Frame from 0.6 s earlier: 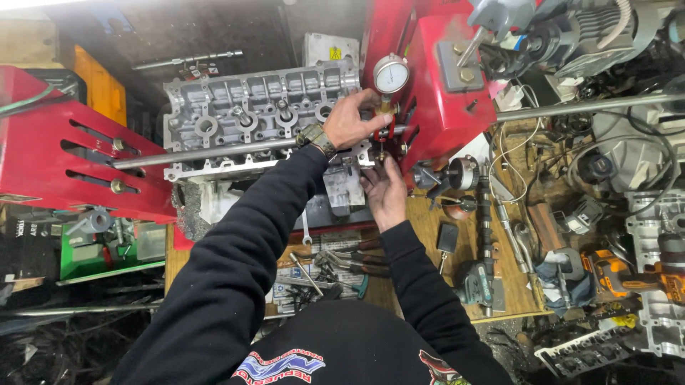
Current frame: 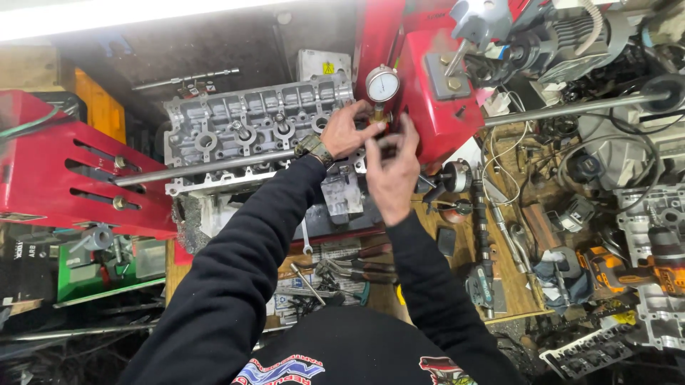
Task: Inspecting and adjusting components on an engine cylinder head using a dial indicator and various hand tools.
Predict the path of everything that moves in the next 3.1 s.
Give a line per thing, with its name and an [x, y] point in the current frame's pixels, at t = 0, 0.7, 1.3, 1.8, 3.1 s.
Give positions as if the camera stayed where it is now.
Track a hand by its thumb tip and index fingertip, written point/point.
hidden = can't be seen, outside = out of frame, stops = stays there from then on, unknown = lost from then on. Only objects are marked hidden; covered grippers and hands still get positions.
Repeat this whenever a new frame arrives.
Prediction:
right hand: [369, 143]/[404, 118] [360, 90]/[402, 73] stops

